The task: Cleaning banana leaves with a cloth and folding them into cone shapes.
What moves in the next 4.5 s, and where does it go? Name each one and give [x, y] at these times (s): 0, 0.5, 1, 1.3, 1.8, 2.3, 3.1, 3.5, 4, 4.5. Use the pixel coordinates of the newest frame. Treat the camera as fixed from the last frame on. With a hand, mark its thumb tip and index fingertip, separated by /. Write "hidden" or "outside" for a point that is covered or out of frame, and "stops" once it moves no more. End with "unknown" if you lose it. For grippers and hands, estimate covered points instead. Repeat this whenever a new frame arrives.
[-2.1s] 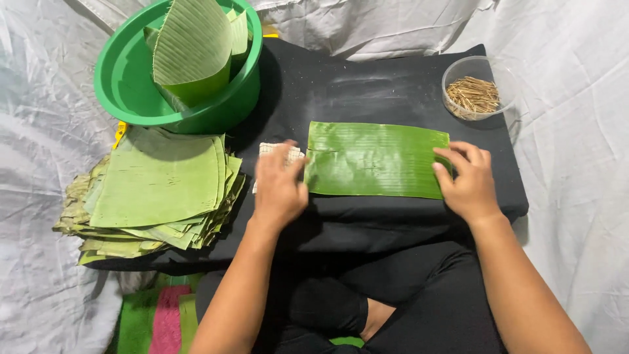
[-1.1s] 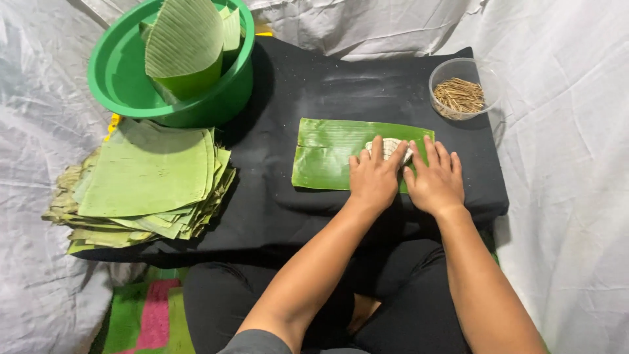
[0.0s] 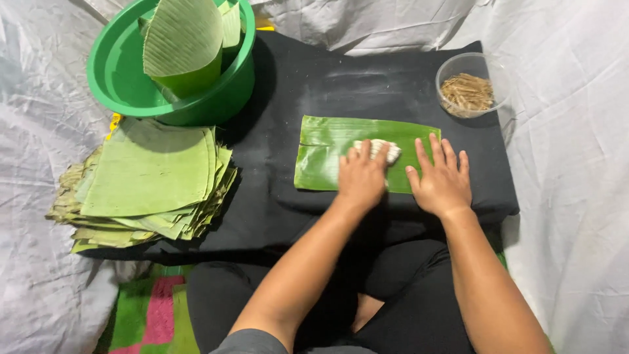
white checkered cloth: [377, 153] [320, 140] [357, 140] [308, 133] [385, 135] [353, 124] [313, 119] [385, 139] [320, 117] [332, 154]
left hand: [381, 164]/[386, 147] [324, 146]/[319, 131] [365, 150]/[363, 135] [311, 140]/[306, 127] [393, 143]/[388, 129] [354, 144]/[354, 117] [313, 126]/[311, 111] [384, 149]/[390, 132] [315, 127]/[321, 110] [331, 165]/[337, 148]

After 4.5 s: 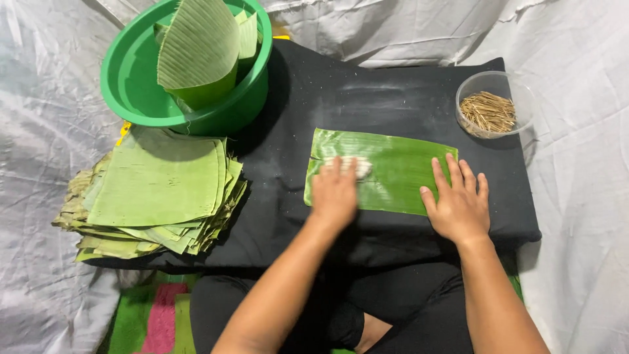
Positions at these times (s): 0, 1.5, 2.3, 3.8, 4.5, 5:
white checkered cloth: [350, 168] [386, 187] [449, 177] [406, 151] [373, 167] [423, 161]
left hand: [349, 179]/[354, 162] [361, 174]/[361, 157] [344, 180]/[339, 155] stops
right hand: [424, 190]/[436, 164] [429, 184]/[438, 161] [435, 187]/[429, 165] [384, 164]/[392, 142] [358, 182]/[356, 159] [416, 179]/[413, 155]

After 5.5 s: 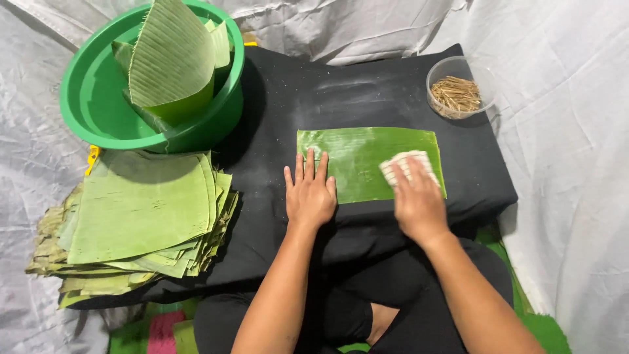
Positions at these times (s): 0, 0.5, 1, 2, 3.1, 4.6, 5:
white checkered cloth: [409, 168] [350, 152] [430, 140] [407, 128] [358, 166] hidden [496, 151]
glossy rectangular banana leaf: [371, 164] [371, 164] [371, 164] [371, 164] [371, 164] [387, 154] [384, 173]
left hand: [331, 181]/[324, 155] [332, 181]/[324, 155] [333, 181]/[324, 156] [331, 180]/[323, 155] [329, 180]/[322, 155] [320, 181]/[310, 164] [324, 178]/[304, 171]
right hand: [397, 188]/[393, 164] [346, 166]/[335, 150] [417, 155]/[419, 135] [402, 139]/[403, 125] [349, 182]/[344, 162] [485, 108]/[488, 107] [444, 141]/[446, 142]

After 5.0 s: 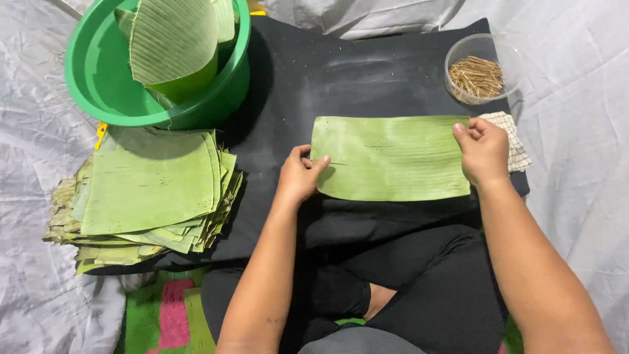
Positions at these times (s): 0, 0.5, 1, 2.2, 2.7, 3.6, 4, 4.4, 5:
glossy rectangular banana leaf: [391, 158] [389, 163] [367, 189] [402, 204] [418, 208] [400, 185] [408, 178] [403, 171] [406, 159]
left hand: [330, 160]/[310, 152] [320, 153]/[317, 161] [345, 131]/[344, 136] [355, 230]/[363, 189] [367, 271]/[384, 223] [368, 229]/[389, 225] [372, 219]/[397, 215] [372, 204]/[385, 178] [390, 193]/[389, 169]
right hand: [458, 127]/[460, 129] [442, 149]/[451, 136] [382, 195]/[374, 195] [415, 168]/[410, 182] [414, 162]/[413, 167] [434, 138]/[434, 114] [397, 141]/[373, 127] [405, 165]/[418, 139] [414, 179]/[418, 164]

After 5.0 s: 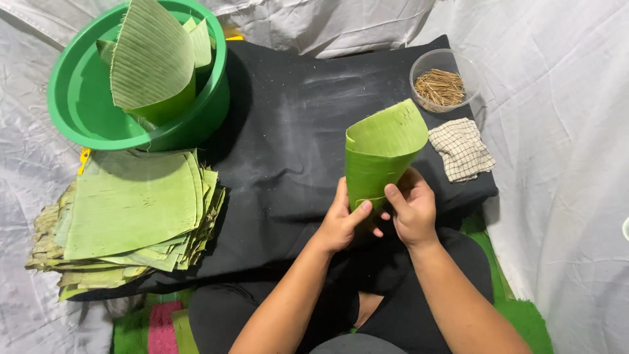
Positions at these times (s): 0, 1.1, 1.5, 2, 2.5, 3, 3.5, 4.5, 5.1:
glossy rectangular banana leaf: [379, 165] [392, 64] [395, 67] [392, 67] [397, 62] [404, 61] [409, 65] [408, 71] [372, 79]
left hand: [368, 199]/[366, 176] [390, 79]/[384, 66] [391, 86]/[383, 72] [387, 83]/[383, 69] [389, 83]/[388, 69] [392, 83]/[397, 68] [390, 84]/[397, 68] [394, 93]/[396, 73] [370, 111]/[363, 82]
right hand: [389, 184]/[392, 170] [436, 100]/[440, 98] [438, 94]/[441, 98] [450, 86]/[439, 73] [425, 100]/[419, 96] [420, 99]/[417, 98] [415, 105]/[415, 103] [417, 98]/[423, 88] [386, 115]/[394, 92]

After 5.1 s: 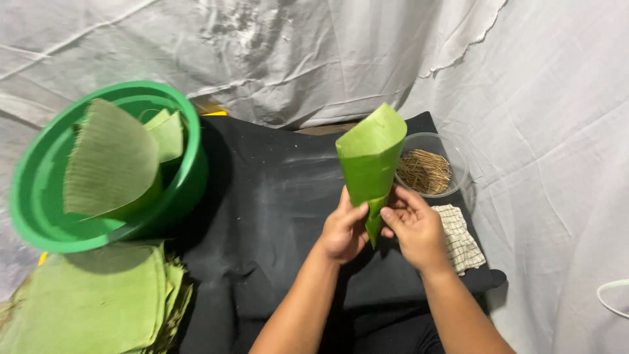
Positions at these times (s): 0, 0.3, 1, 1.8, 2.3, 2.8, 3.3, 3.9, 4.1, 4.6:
glossy rectangular banana leaf: [371, 169] [280, 189] [218, 219] [137, 114] [145, 131] [149, 128] [144, 145] stops
pale squarish banana leaf: [90, 303] [90, 303] [90, 303] [90, 303] [90, 303] [90, 303] [90, 303] [212, 222] [218, 229] [346, 237]
left hand: [366, 206]/[361, 174] [293, 229]/[288, 191] [243, 255]/[236, 218] [170, 155]/[144, 113] [168, 151]/[151, 119] [150, 150]/[142, 124] [107, 266]/[87, 260] [94, 274]/[79, 267] [85, 295]/[68, 280] [263, 281]/[264, 270]
right hand: [383, 211]/[392, 187] [310, 234]/[312, 200] [256, 251]/[267, 193] [179, 157]/[189, 83] [180, 150]/[186, 75] [198, 155]/[211, 94] [200, 260]/[198, 231] [208, 250]/[207, 223] [220, 246]/[220, 232] [397, 238]/[400, 230]

